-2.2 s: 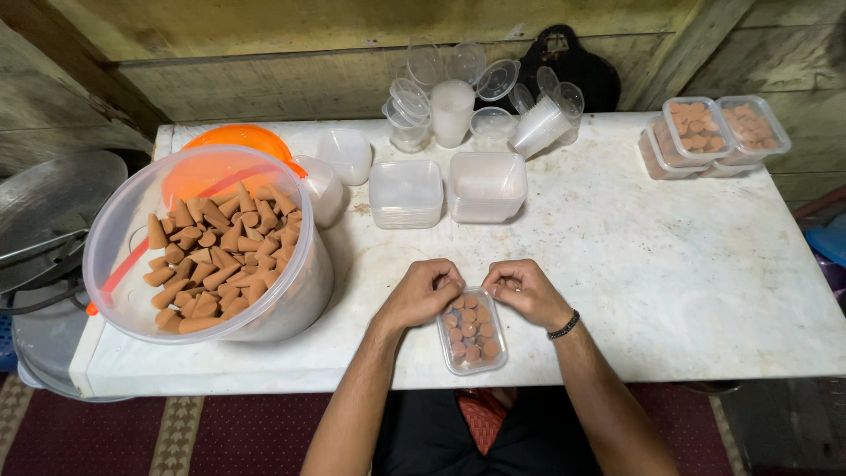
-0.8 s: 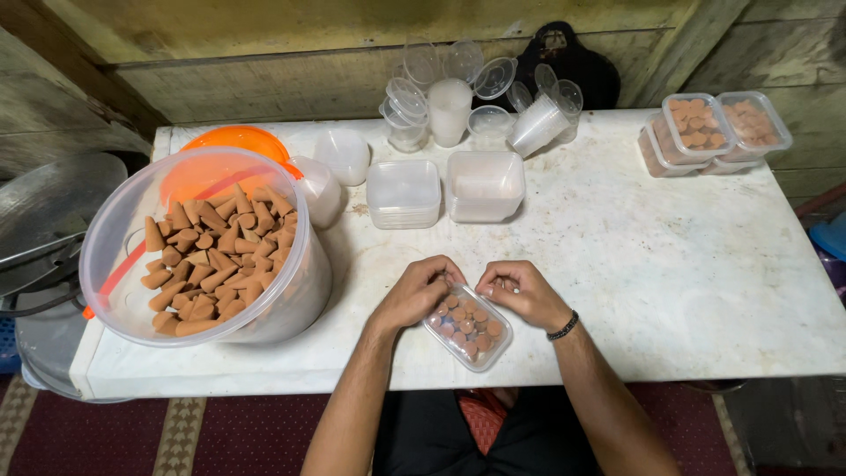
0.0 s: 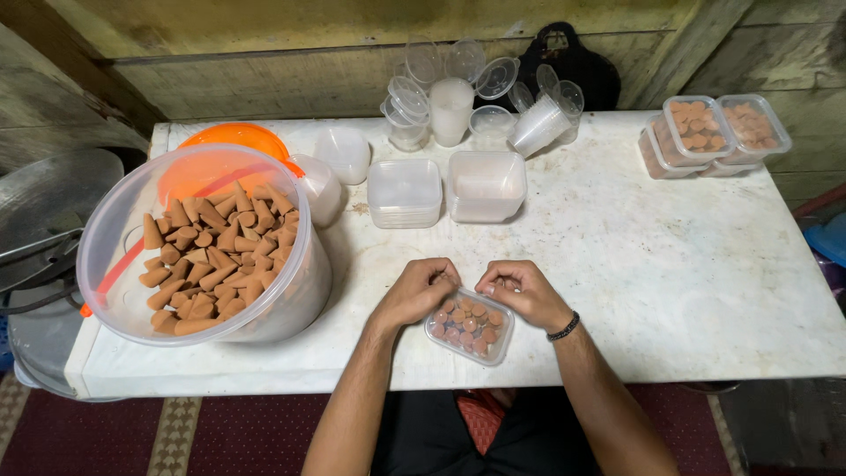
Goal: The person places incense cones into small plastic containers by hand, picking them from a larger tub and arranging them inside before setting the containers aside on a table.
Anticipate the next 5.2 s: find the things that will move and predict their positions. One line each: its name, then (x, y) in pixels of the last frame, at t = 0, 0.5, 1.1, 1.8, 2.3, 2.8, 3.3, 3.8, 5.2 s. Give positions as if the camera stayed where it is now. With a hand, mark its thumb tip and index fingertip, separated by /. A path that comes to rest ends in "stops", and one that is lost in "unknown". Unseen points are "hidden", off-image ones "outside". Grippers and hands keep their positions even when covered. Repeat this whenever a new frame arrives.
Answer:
clear lidded plastic container filled with incense cones: (469, 327) (469, 325) (471, 324) (473, 325) (471, 324) (471, 324) (470, 325) (471, 322) (482, 298)
left hand: (455, 283)/(459, 290) (457, 289)/(461, 292) (460, 296)/(463, 298) (461, 296)/(464, 300) (455, 293)/(460, 297) (461, 294)/(463, 298) (460, 293)/(463, 297) (458, 293)/(463, 295) (482, 344)/(454, 288)
right hand: (482, 289)/(478, 293) (480, 295)/(477, 293) (482, 293)/(479, 296) (480, 281)/(475, 283) (493, 285)/(479, 280) (496, 297)/(474, 283) (504, 300)/(474, 284) (507, 306)/(473, 279) (505, 338)/(502, 301)

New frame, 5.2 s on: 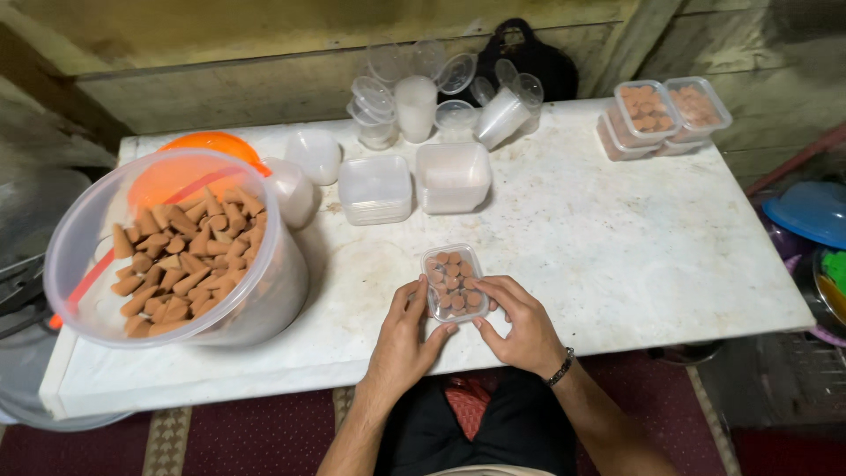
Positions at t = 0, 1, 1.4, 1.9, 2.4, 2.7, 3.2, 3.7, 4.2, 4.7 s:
clear lidded plastic container filled with incense cones: (453, 283) (701, 194) (709, 181) stops
left hand: (454, 325)/(424, 275) (713, 219)/(680, 185) (720, 205)/(686, 173) (724, 203)/(688, 170) (724, 203)/(688, 170) (724, 207)/(683, 170) (692, 252)/(659, 202) (482, 266)/(466, 238) (415, 230)/(404, 208) (454, 211)/(423, 145)
right hand: (476, 318)/(471, 283) (731, 223)/(730, 203) (742, 207)/(745, 186) (745, 204)/(747, 184) (745, 204)/(748, 184) (744, 207)/(752, 182) (754, 207)/(773, 184) (574, 233)/(576, 218) (464, 205)/(464, 194) (468, 195)/(466, 196)

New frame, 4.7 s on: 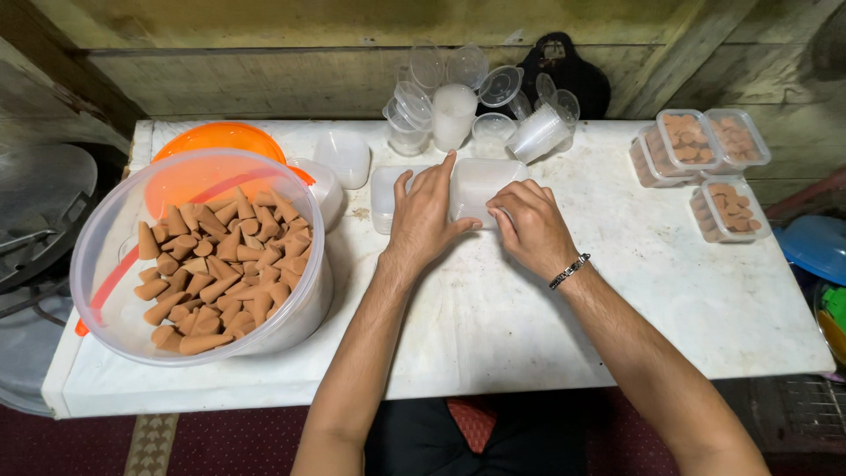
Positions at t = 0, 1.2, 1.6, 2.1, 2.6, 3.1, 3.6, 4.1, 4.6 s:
clear open rectangular plastic container: (486, 189) (491, 191) (489, 190) (488, 188) (486, 189) (488, 187) (522, 190) (496, 315) (489, 318)
left hand: (477, 226)/(451, 155) (485, 221)/(444, 143) (485, 219)/(443, 143) (479, 219)/(440, 141) (475, 219)/(439, 142) (487, 218)/(440, 141) (479, 220)/(442, 141) (478, 228)/(446, 162) (471, 358)/(448, 277)
right hand: (493, 210)/(491, 211) (532, 177)/(535, 162) (528, 183)/(532, 172) (485, 202)/(483, 176) (479, 218)/(477, 195) (500, 214)/(487, 173) (529, 226)/(517, 171) (504, 349)/(491, 306) (509, 357)/(497, 292)

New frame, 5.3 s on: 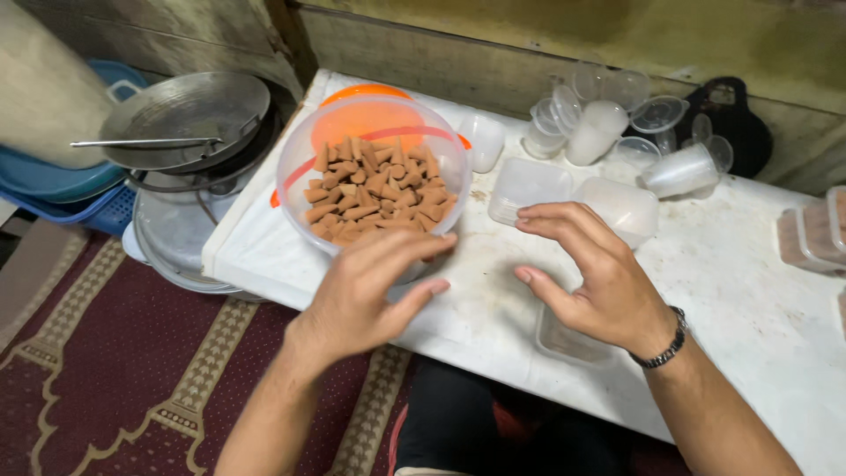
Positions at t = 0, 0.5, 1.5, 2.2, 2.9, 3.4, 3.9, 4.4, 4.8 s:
brown incense cone: hidden hidden hidden (375, 168) (610, 248) (556, 312) (552, 311) stops
left hand: (444, 283)/(453, 243) (367, 187)/(369, 174) (327, 168)/(333, 170) (365, 164)/(360, 160) (566, 256)/(576, 223) (545, 289)/(554, 289) (543, 289)/(548, 296) (545, 289)/(549, 297) (525, 278)/(537, 279)
right hand: (520, 267)/(515, 226) (415, 139)/(406, 121) (418, 145)/(412, 115) (409, 166)/(400, 137) (617, 258)/(621, 244) (565, 313)/(565, 315) (558, 316)/(558, 314) (580, 310)/(578, 300) (579, 278)/(575, 262)

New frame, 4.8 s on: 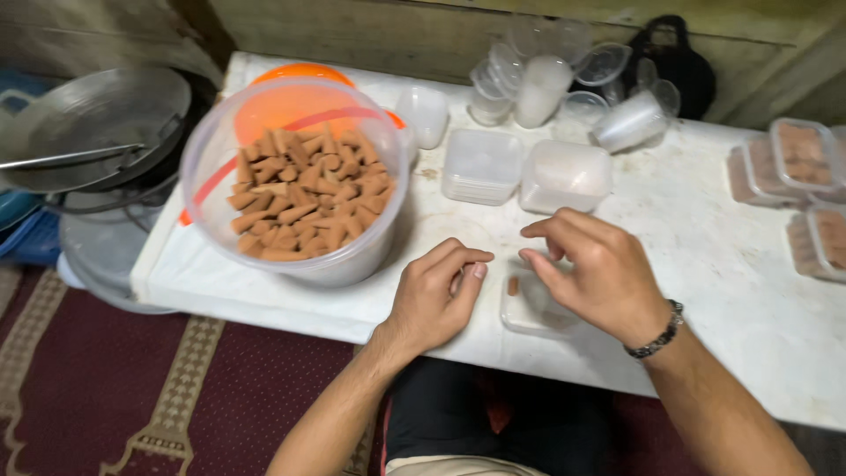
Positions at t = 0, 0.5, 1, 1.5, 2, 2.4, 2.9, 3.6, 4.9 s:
brown incense cone: hidden hidden hidden hidden (410, 228) (578, 316) (558, 305) (525, 293) hidden
left hand: (478, 264)/(492, 263) (233, 178)/(232, 166) (259, 189)/(248, 176) (246, 188)/(245, 177) (408, 233)/(409, 223) (569, 325)/(593, 276) (540, 344)/(539, 233) (511, 334)/(517, 249) (508, 330)/(504, 250)
right hand: (534, 256)/(528, 240) (308, 193)/(296, 180) (311, 201)/(298, 182) (312, 201)/(298, 182) (467, 191)/(467, 169) (607, 314)/(598, 301) (567, 309)/(566, 304) (529, 294)/(526, 290) (531, 289)/(523, 276)

